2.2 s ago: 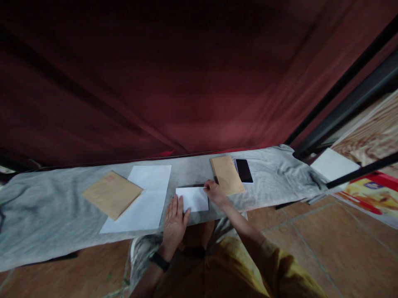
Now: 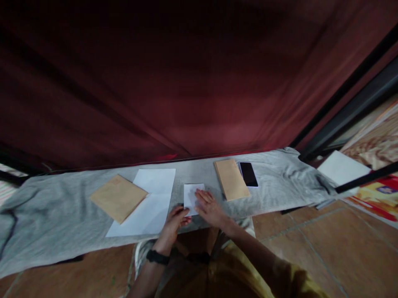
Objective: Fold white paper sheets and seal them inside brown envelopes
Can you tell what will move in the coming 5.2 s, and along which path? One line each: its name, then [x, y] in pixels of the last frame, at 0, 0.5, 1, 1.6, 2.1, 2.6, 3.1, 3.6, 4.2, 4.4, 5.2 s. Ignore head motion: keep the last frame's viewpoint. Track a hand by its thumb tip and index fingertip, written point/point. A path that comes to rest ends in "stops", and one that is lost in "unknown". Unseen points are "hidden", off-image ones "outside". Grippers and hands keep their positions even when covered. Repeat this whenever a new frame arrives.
left hand: [191, 208]/[188, 210] [177, 199]/[176, 198] [183, 203]/[182, 201] [196, 205]/[195, 194] [197, 207]/[193, 194] [200, 211]/[199, 199] [191, 215]/[193, 201] [199, 205]/[199, 192] [195, 207]/[193, 194] [192, 209]/[187, 196] [196, 219]/[196, 205]
right hand: [196, 209]/[194, 194] [203, 197]/[200, 194] [205, 204]/[202, 192] [199, 207]/[199, 196] [200, 201]/[201, 190] [201, 202]/[201, 190] [194, 210]/[195, 198] [202, 208]/[202, 197] [199, 203]/[200, 192] [201, 203]/[202, 191] [191, 209]/[188, 199]

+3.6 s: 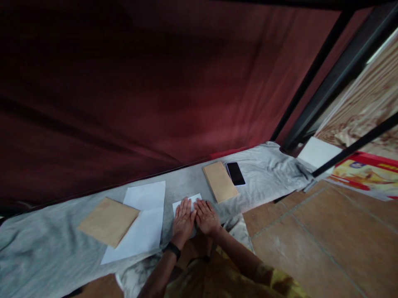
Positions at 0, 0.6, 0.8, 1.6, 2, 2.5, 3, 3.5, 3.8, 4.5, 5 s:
folded white paper sheet: [188, 209] [188, 209] [187, 210] [188, 211] [189, 211] [188, 210] [189, 210] [187, 198] [187, 199] [189, 211] [189, 213]
left hand: [192, 213]/[190, 201] [188, 216]/[185, 204] [186, 219]/[180, 207] [191, 227]/[190, 214] [191, 222]/[188, 209] [184, 219]/[179, 206] [184, 218]/[178, 206] [177, 204]/[176, 195] [173, 211]/[181, 202] [191, 214]/[190, 203] [186, 220]/[178, 207]
right hand: [195, 216]/[194, 205] [192, 212]/[191, 201] [193, 211]/[193, 200] [184, 219]/[180, 210] [195, 212]/[194, 201] [196, 212]/[193, 201] [197, 199]/[194, 195] [196, 189]/[191, 190] [199, 201]/[194, 202] [194, 215]/[191, 204] [196, 214]/[195, 202]

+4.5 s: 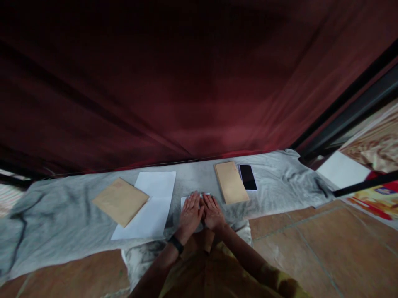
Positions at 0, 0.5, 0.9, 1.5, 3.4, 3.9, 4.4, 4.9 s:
folded white paper sheet: [197, 206] [197, 207] [195, 209] [197, 208] [196, 206] [198, 206] [204, 198] [197, 204]
left hand: [199, 209]/[199, 198] [193, 214]/[187, 200] [204, 229]/[200, 211] [201, 235]/[196, 219] unknown
right hand: [201, 211]/[200, 199] [203, 210]/[204, 198] [205, 211]/[204, 198] [189, 218]/[182, 210] [213, 220]/[208, 208] [206, 220]/[201, 204] unknown

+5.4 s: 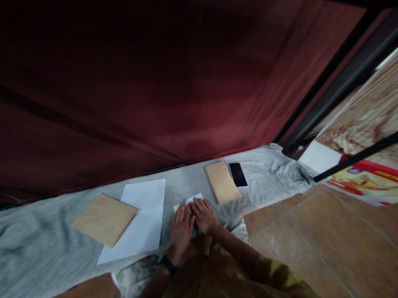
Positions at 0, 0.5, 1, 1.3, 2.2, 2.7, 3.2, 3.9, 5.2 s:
brown envelope: [105, 219] [105, 219] [105, 219] [105, 219] [105, 219] [105, 219] [105, 220] [105, 220] [162, 203]
left hand: [190, 217]/[188, 206] [187, 225]/[183, 210] [196, 234]/[193, 217] [195, 236]/[191, 219] [197, 230]/[193, 213] [189, 234]/[186, 218] unknown
right hand: [192, 215]/[190, 205] [195, 213]/[196, 200] [198, 212]/[197, 199] [190, 221]/[187, 208] [199, 220]/[195, 206] [197, 222]/[192, 210] [197, 222]/[192, 210] [197, 222]/[192, 210] [182, 197]/[179, 198]

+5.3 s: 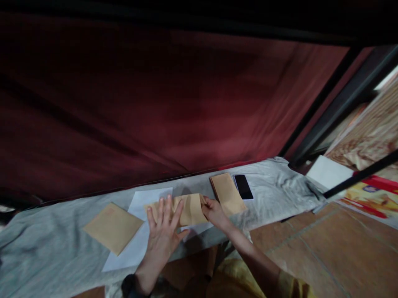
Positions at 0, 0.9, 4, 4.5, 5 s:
brown envelope: [176, 212] [196, 208] [214, 263] [211, 260] [195, 237]
left hand: [187, 224]/[183, 201] [198, 221]/[196, 197] [206, 280]/[217, 255] [205, 279]/[214, 252] [189, 250]/[191, 224]
right hand: [196, 206]/[192, 207] [216, 202]/[214, 206] unknown

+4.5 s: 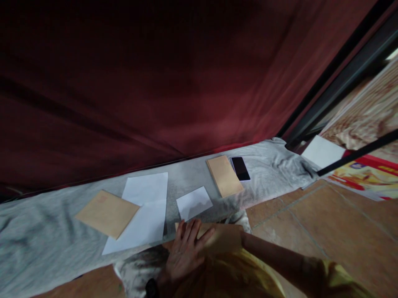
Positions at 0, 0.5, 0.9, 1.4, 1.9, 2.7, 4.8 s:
folded white paper sheet: [194, 204] [194, 204] [194, 204] [194, 204] [193, 203] [196, 202] [203, 197]
brown envelope: [209, 238] [191, 220] [178, 220] [178, 220] [157, 221] [156, 215] [160, 212]
left hand: [203, 254]/[212, 231] [186, 231]/[187, 208] [181, 230]/[161, 208] [174, 231]/[164, 212] [154, 235]/[143, 215] [152, 229]/[152, 204] [150, 232]/[156, 201]

